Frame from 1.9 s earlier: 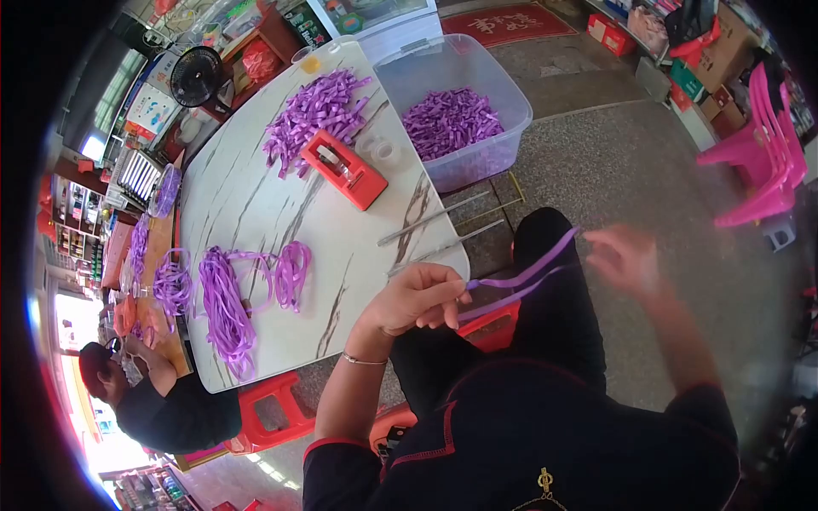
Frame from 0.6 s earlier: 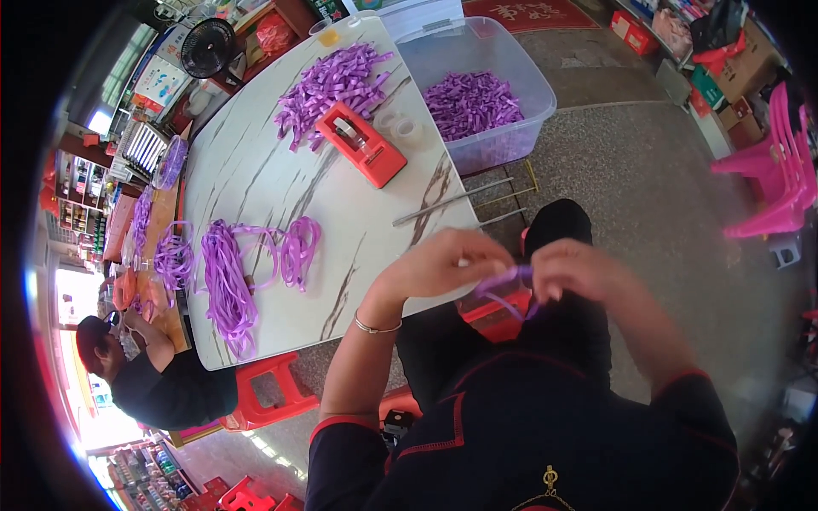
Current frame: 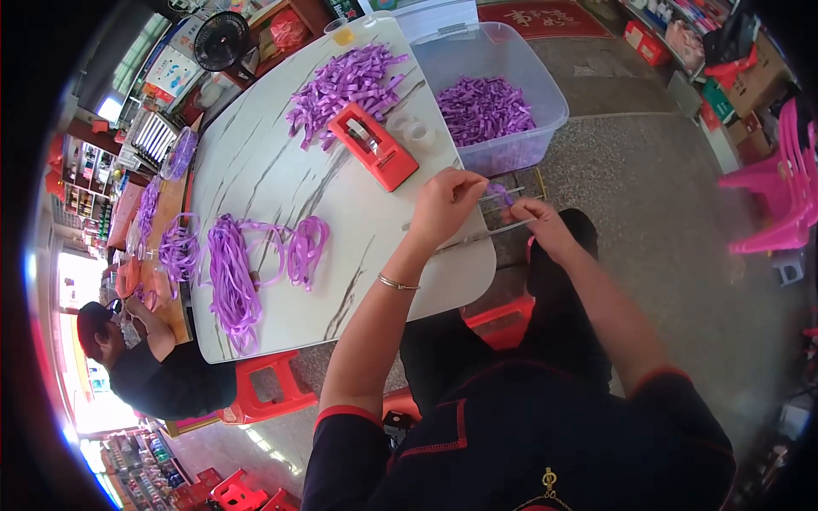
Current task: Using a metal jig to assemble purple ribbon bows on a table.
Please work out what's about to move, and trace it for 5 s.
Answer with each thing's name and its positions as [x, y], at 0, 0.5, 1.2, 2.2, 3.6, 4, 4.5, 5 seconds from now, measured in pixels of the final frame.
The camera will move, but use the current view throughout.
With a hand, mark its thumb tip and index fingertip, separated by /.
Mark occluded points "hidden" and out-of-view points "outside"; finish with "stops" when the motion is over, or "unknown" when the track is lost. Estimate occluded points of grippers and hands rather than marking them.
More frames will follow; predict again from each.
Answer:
purple ribbon loop: [504, 197] [507, 216] [520, 261] [527, 291] [534, 230] [480, 138] [488, 186] [513, 242]
left hand: [481, 187]/[480, 182] [497, 191]/[489, 188] [498, 188]/[485, 183] [493, 186]/[483, 183] [494, 189]/[491, 188] [491, 198]/[487, 196] [484, 185]/[477, 187] [494, 196]/[489, 191]
right hand: [512, 208]/[504, 215] [505, 214]/[495, 218] [539, 340]/[532, 337] [548, 395]/[547, 390] [592, 265]/[568, 259] [455, 53]/[439, 70] [466, 127]/[460, 140] [528, 287]/[521, 292]

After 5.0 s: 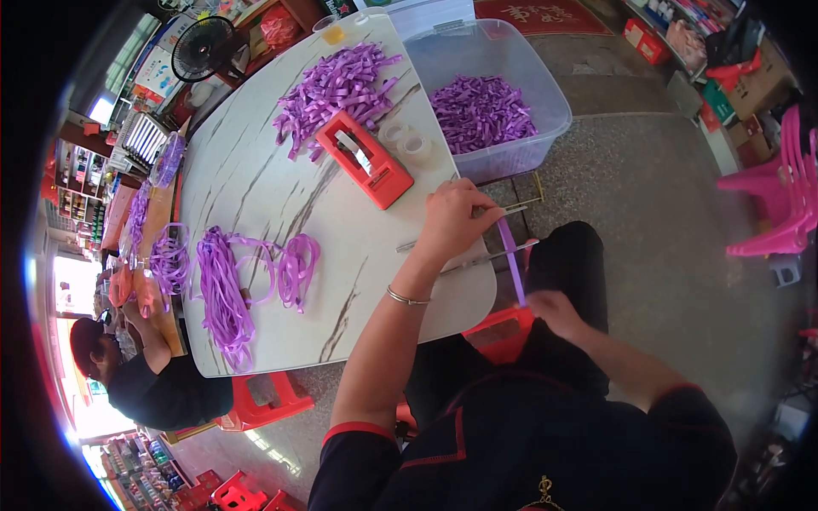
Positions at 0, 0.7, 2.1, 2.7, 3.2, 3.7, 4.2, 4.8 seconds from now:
purple ribbon loop: [513, 259] [502, 220] [506, 231] [505, 230] [507, 236] [504, 239] [506, 241] [510, 244]
left hand: [494, 214]/[489, 208] [482, 200]/[481, 193] [495, 260]/[501, 251] [510, 280]/[519, 260] [504, 289]/[518, 256] [506, 289]/[515, 259] [508, 290]/[522, 256] [505, 290]/[520, 253]
right hand: [527, 303]/[519, 307] [506, 192]/[492, 196] [511, 251]/[506, 255] [514, 252]/[507, 257] [419, 150]/[418, 153] [357, 149]/[366, 153] [390, 193]/[399, 195] [501, 226]/[508, 222]

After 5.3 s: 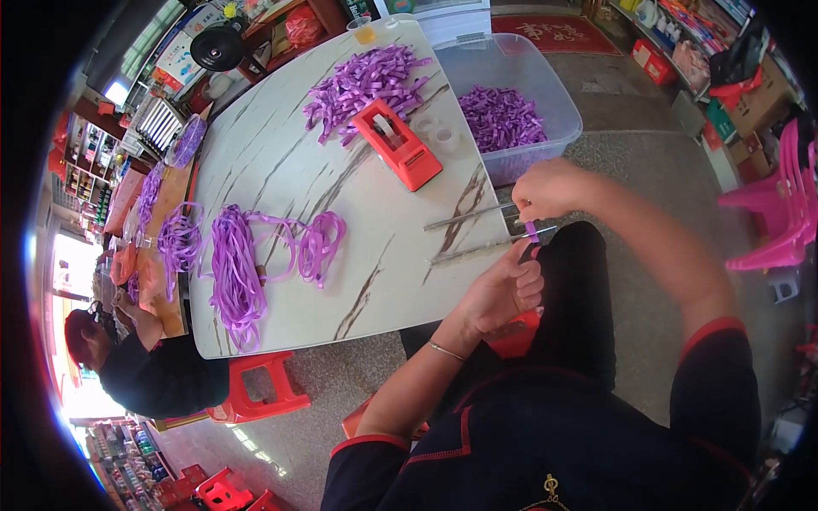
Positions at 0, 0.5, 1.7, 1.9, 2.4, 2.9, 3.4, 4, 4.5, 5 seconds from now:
purple ribbon loop: [532, 231] [531, 232] [524, 222] [524, 222] [526, 221] [526, 221] [525, 222] [523, 222] [525, 211] [524, 222]
right hand: [531, 218]/[535, 213] [531, 221]/[538, 204] [516, 221]/[510, 225] [525, 216]/[521, 221] [538, 201]/[531, 219] [534, 213]/[532, 219] [515, 225]/[508, 231] [531, 208]/[526, 225] [521, 220]/[541, 220] [527, 221]/[529, 223]

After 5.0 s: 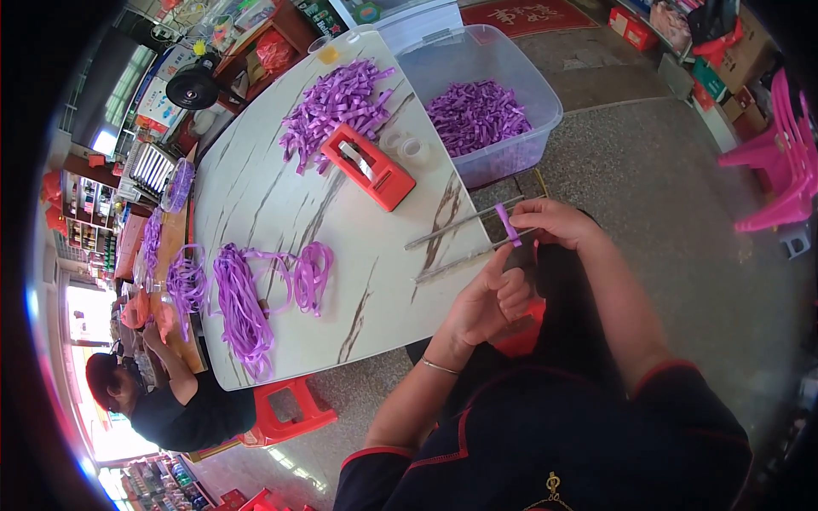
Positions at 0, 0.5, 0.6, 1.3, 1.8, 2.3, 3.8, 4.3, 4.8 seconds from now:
purple ribbon loop: [507, 225] [509, 225] [511, 226] [565, 204] [536, 259] [475, 225] hidden hidden hidden
purple ribbon loop: [312, 275] [312, 275] [312, 275] [312, 275] [312, 275] [312, 275] [340, 271] [330, 271] [420, 277]
left hand: [507, 277]/[523, 240] [506, 278]/[523, 239] [507, 277]/[524, 239] [516, 269]/[542, 253] [513, 258]/[519, 246] [457, 230]/[455, 225] [325, 263]/[313, 264] [350, 291]/[341, 293] [392, 224]/[397, 223]
right hand: [513, 222]/[515, 223] [512, 214]/[496, 218] [508, 214]/[491, 222] [555, 190]/[550, 202] [531, 249]/[523, 279] [490, 234]/[496, 246] [472, 298]/[470, 291] [470, 297]/[467, 290] [416, 249]/[406, 242]

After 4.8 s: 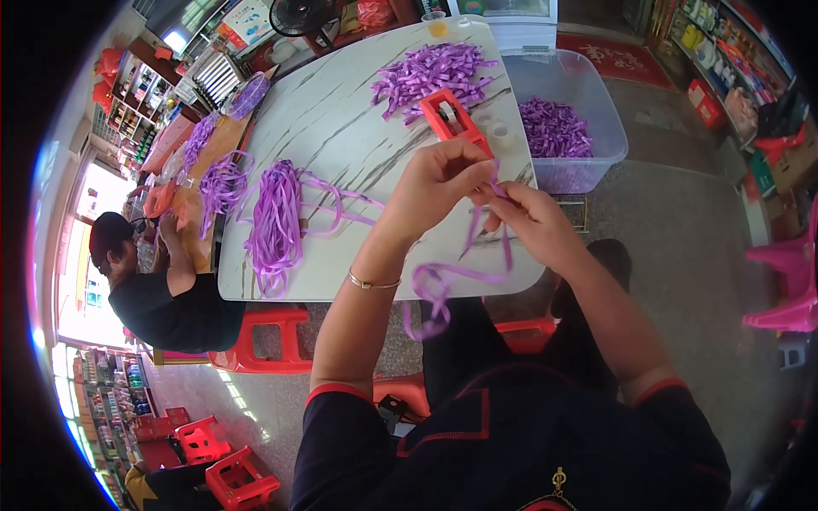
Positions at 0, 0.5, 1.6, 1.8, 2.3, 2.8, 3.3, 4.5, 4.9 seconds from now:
purple ribbon loop: [496, 224] [546, 241] [608, 277] [601, 280] [587, 278] [605, 252] [587, 258] [615, 273] [610, 274]
purple ribbon loop: [429, 300] [465, 322] [394, 156] stops
left hand: [487, 172]/[488, 175] [474, 349]/[474, 333] [359, 113]/[356, 88] [498, 197]/[510, 182] [580, 252]/[585, 272] [595, 251]/[600, 258] [580, 224]/[590, 241] [512, 269]/[514, 282] [505, 264]/[507, 279]
right hand: [492, 205]/[482, 198] [553, 205]/[536, 213] [623, 267]/[604, 243] [615, 276]/[594, 243] [609, 272]/[610, 251] [619, 259]/[625, 240] [562, 320]/[556, 314] [676, 271]/[693, 244] [661, 284]/[681, 256]

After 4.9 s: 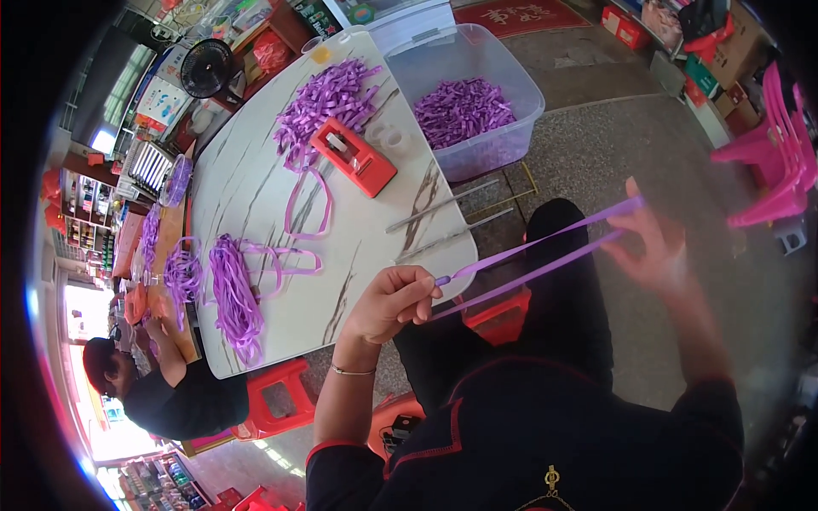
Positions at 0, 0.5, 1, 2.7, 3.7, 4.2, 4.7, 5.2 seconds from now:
purple ribbon loop: [539, 253] [523, 281] [485, 297] [498, 291] [486, 193] [488, 214] [507, 259] [513, 279]
left hand: [428, 278]/[435, 292] [455, 281]/[459, 300] [468, 288]/[470, 309] [483, 293]/[485, 301] [462, 186]/[458, 185] [477, 189]/[468, 188] stops
right hand: [610, 238]/[619, 202] [514, 285]/[513, 227] [513, 288]/[501, 293] [508, 284]/[506, 304] [496, 202]/[490, 209] [493, 209]/[486, 216] [540, 333]/[537, 333] [546, 380]/[549, 374]

